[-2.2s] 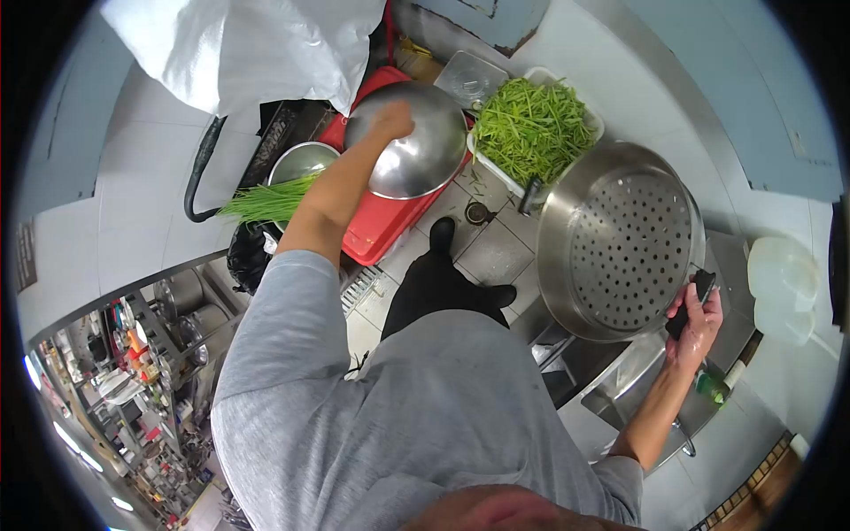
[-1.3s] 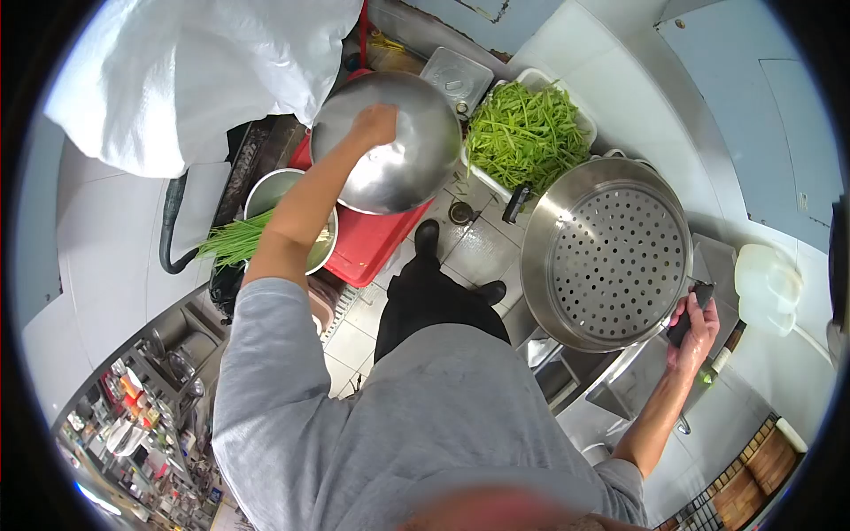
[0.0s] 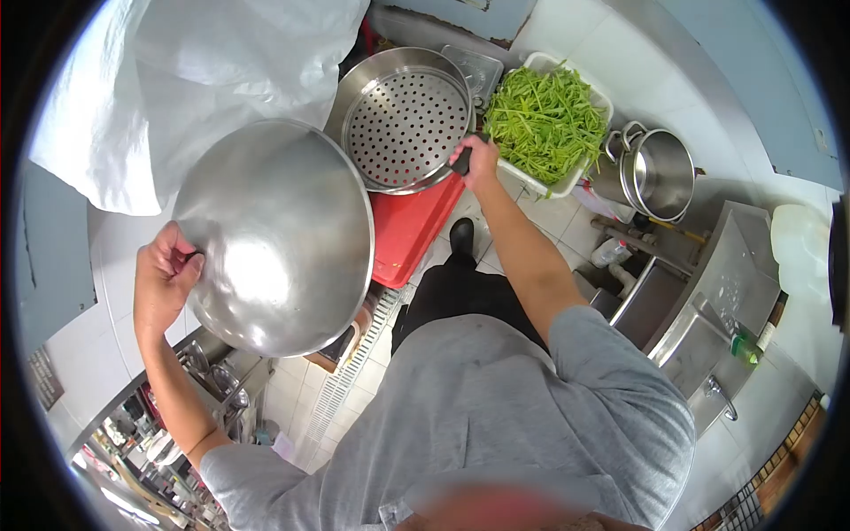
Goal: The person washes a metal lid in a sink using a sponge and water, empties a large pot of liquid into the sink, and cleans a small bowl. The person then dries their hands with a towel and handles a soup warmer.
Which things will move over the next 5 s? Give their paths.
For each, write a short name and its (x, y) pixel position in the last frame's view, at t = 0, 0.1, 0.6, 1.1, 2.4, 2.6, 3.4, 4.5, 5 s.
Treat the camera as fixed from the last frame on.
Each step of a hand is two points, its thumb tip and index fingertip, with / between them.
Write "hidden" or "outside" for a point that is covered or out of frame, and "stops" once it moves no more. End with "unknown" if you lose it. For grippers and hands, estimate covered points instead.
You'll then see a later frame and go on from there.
domed metal lid: (274, 238) (275, 238) (384, 187) (726, 327) (697, 362) (692, 359) (687, 348) (687, 350) (693, 357)
perforated metal steamer tray: (401, 122) (400, 129) (432, 136) stops
soapy sponge: hidden hidden hidden hidden (635, 456) (652, 479) (706, 373) (692, 382) (702, 372)
left hand: (195, 259)/(185, 260) (198, 259)/(188, 261) (296, 175)/(284, 173) (742, 305)/(750, 302) (678, 392)/(676, 388) (679, 385)/(681, 381) (686, 343)/(691, 307) (686, 345)/(690, 308) (708, 345)/(695, 326)
right hand: (463, 140)/(468, 139) (464, 159)/(465, 159) (512, 199)/(505, 205) (666, 367)/(657, 356) (632, 455)/(634, 459) (655, 474)/(656, 477) (704, 373)/(708, 369) (688, 383)/(695, 381) (697, 368)/(704, 369)

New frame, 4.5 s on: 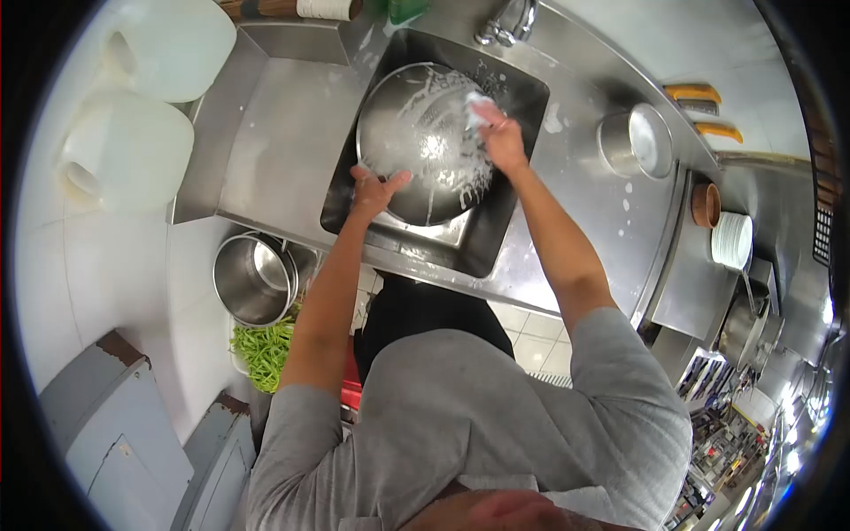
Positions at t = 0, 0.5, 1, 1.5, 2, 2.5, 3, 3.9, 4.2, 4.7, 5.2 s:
domed metal lid: (426, 143) (427, 146) (392, 149) (369, 135) (375, 133) (371, 132) stops
soapy sponge: (479, 110) (450, 112) (419, 103) (388, 100) (443, 125) (361, 79) (431, 94) (355, 97) (378, 118) (441, 118) (343, 107)
left hand: (410, 176)/(363, 167) (388, 149)/(381, 157) (351, 116)/(364, 132) (336, 159)/(330, 173) (328, 172)/(321, 182) (309, 100)/(326, 125) (335, 160)/(326, 169) (329, 96)/(333, 109) (345, 126)/(330, 137) (327, 142)/(320, 146) (322, 111)/(337, 127)
right hand: (483, 121)/(478, 101) (444, 132)/(445, 107) (411, 133)/(409, 95) (380, 129)/(378, 97) (438, 118)/(449, 108) (358, 105)/(355, 71) (412, 109)/(422, 87) (346, 139)/(338, 97) (360, 161)/(357, 121) (437, 118)/(446, 107) (333, 144)/(325, 107)

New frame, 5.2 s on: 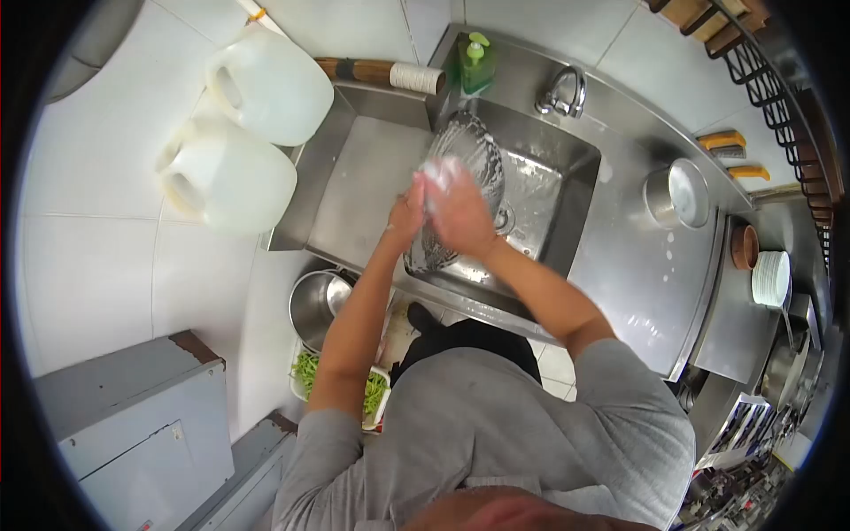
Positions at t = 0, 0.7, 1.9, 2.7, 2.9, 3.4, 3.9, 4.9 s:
soapy sponge: (440, 174) (511, 187) (476, 189) (496, 205) (451, 171) (473, 196) (506, 183) (506, 164)
left hand: (420, 174)/(426, 186) (426, 257)/(412, 245) (423, 230)/(407, 230) (414, 222)/(409, 232) (398, 176)/(415, 193) (429, 210)/(411, 217) (426, 246)/(411, 240) (421, 248)/(405, 250)
right hand: (431, 203)/(425, 172) (506, 184)/(511, 177) (470, 202)/(483, 172) (481, 221)/(500, 195) (443, 195)/(440, 170) (461, 220)/(469, 187) (506, 177)/(510, 176) (501, 166)/(506, 154)

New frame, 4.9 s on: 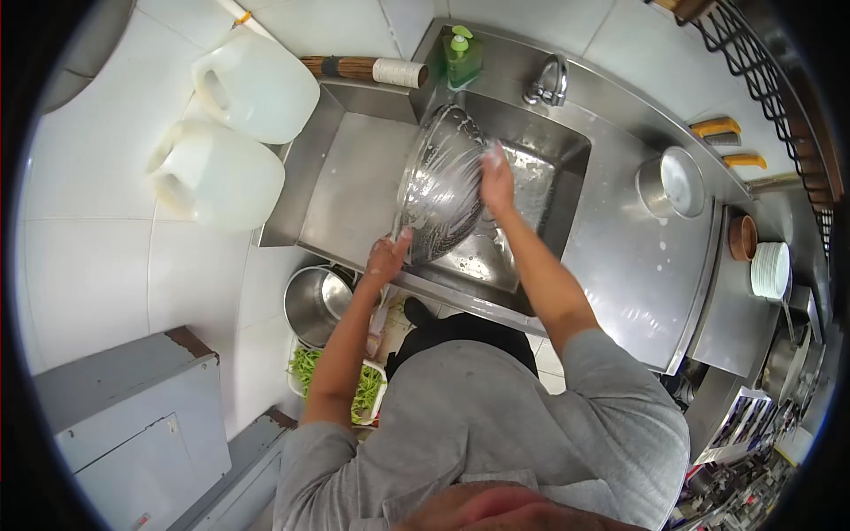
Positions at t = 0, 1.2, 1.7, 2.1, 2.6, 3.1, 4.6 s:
soapy sponge: (491, 155) (426, 175) (496, 172) (468, 171) (455, 136) (496, 175) (479, 180)
left hand: (409, 241)/(394, 244) (412, 201)/(410, 209) (414, 234)/(404, 230) (419, 154)/(411, 158) (413, 214)/(407, 233) (418, 242)/(406, 234) (415, 244)/(400, 231)
right hand: (485, 157)/(492, 145) (424, 207)/(417, 174) (495, 164)/(499, 169) (450, 200)/(461, 165) (443, 150)/(448, 125) (489, 177)/(501, 165) (467, 180)/(486, 156)

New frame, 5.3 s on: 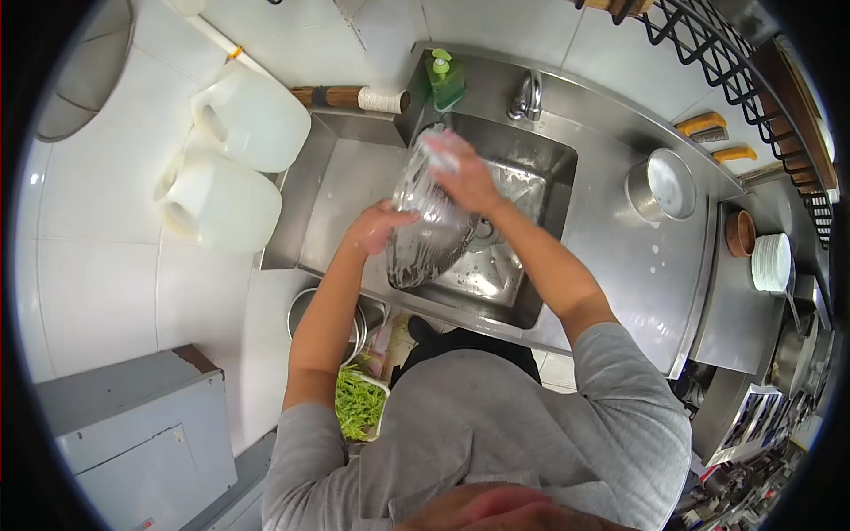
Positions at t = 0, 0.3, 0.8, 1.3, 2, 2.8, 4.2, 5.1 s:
domed metal lid: (430, 212) (410, 218) (483, 241) (484, 213) (478, 200) (475, 196) (471, 198) (471, 202)
soapy sponge: (440, 153) (494, 195) (563, 257) (665, 185) (452, 206) (416, 196) (543, 171) (484, 233)
left hand: (419, 212)/(419, 202) (344, 216)/(352, 186) (460, 319)/(444, 296) (478, 303)/(479, 300) (443, 263)/(452, 252) (441, 255)/(449, 242) stops
right hand: (436, 166)/(432, 136) (481, 166)/(464, 164) (569, 231)/(555, 228) (658, 189)/(670, 185) (464, 208)/(462, 191) (421, 200)/(416, 193) (547, 180)/(548, 175) (491, 236)/(485, 229)

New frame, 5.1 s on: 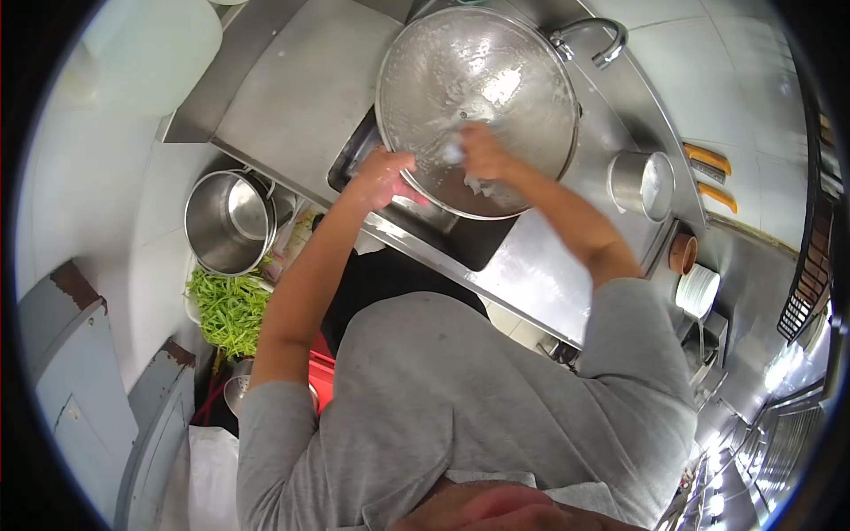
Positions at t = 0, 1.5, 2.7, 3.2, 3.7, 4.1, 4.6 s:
domed metal lid: (477, 114) (474, 109) (462, 121) (466, 133) (464, 144) (488, 133) (498, 151)
soapy sponge: (456, 150) (436, 182) (518, 147) (670, 189) hidden hidden hidden
left hand: (415, 165)/(425, 150) (410, 126)/(415, 132) (392, 166)/(399, 144) (391, 152)/(391, 116) (425, 130)/(410, 106) (474, 113)/(452, 71) (538, 95)/(540, 72)
right hand: (463, 156)/(458, 146) (450, 190)/(444, 182) (517, 170)/(516, 157) (663, 186)/(669, 185) (578, 53)/(571, 54) (567, 62)/(573, 53) (571, 70)/(548, 65)

